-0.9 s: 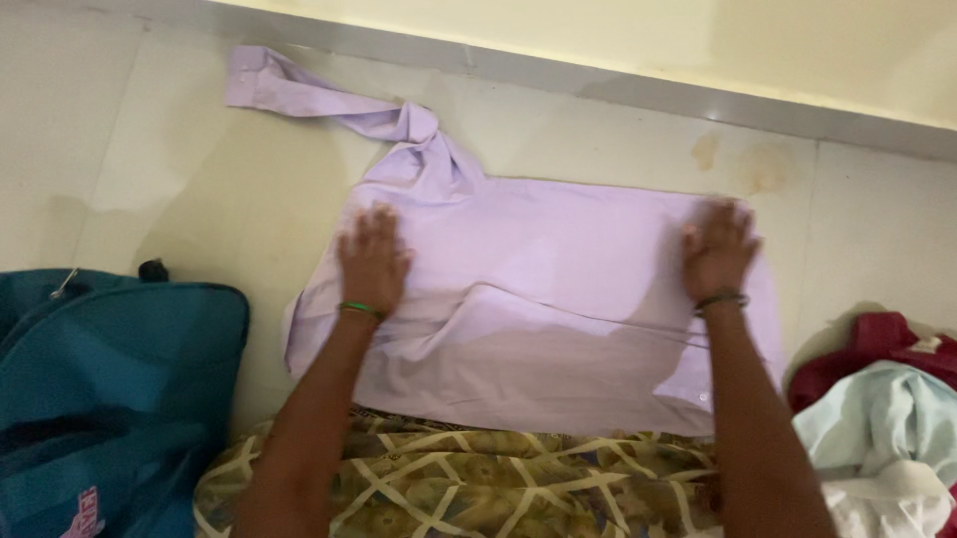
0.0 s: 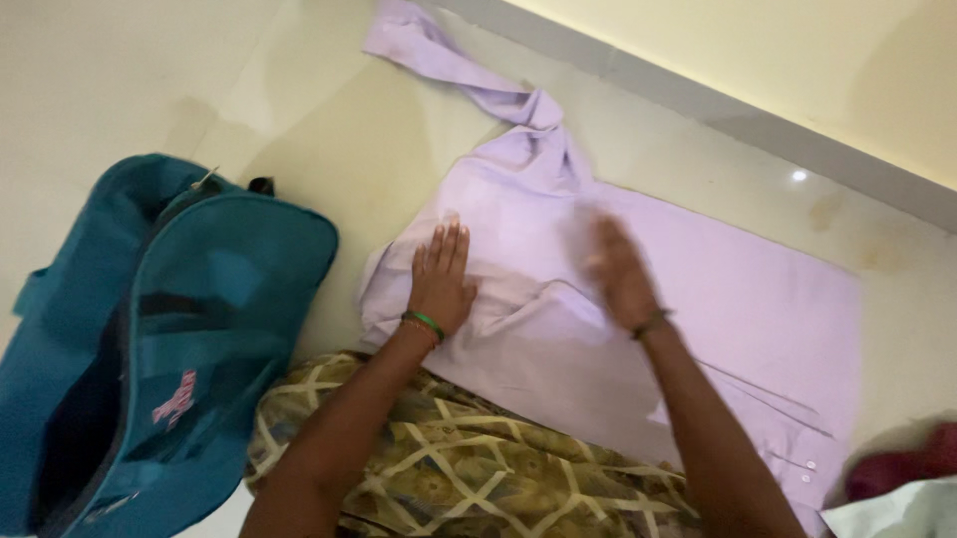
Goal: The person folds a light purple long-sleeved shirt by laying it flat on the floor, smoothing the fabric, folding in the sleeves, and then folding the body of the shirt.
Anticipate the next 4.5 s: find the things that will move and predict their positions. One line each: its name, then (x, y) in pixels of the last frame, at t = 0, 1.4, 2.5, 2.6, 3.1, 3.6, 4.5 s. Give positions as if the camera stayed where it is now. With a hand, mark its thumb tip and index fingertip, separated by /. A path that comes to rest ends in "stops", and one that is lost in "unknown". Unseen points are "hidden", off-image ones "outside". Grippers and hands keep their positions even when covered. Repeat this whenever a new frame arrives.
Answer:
light purple long-sleeved shirt: (583, 314) (583, 314) (583, 314) (583, 314) (583, 314) (592, 317) (562, 369)
left hand: (476, 281)/(461, 229) (473, 264)/(473, 225) (534, 270)/(541, 230) (516, 261)/(523, 221) (475, 196)/(460, 153) (490, 171)/(478, 152) (392, 361)/(398, 352)
right hand: (593, 264)/(602, 222) (709, 253)/(735, 223) (663, 311)/(682, 270) (684, 307)/(708, 272) (820, 310)/(840, 278) (795, 302)/(796, 291) (774, 480)/(768, 473)

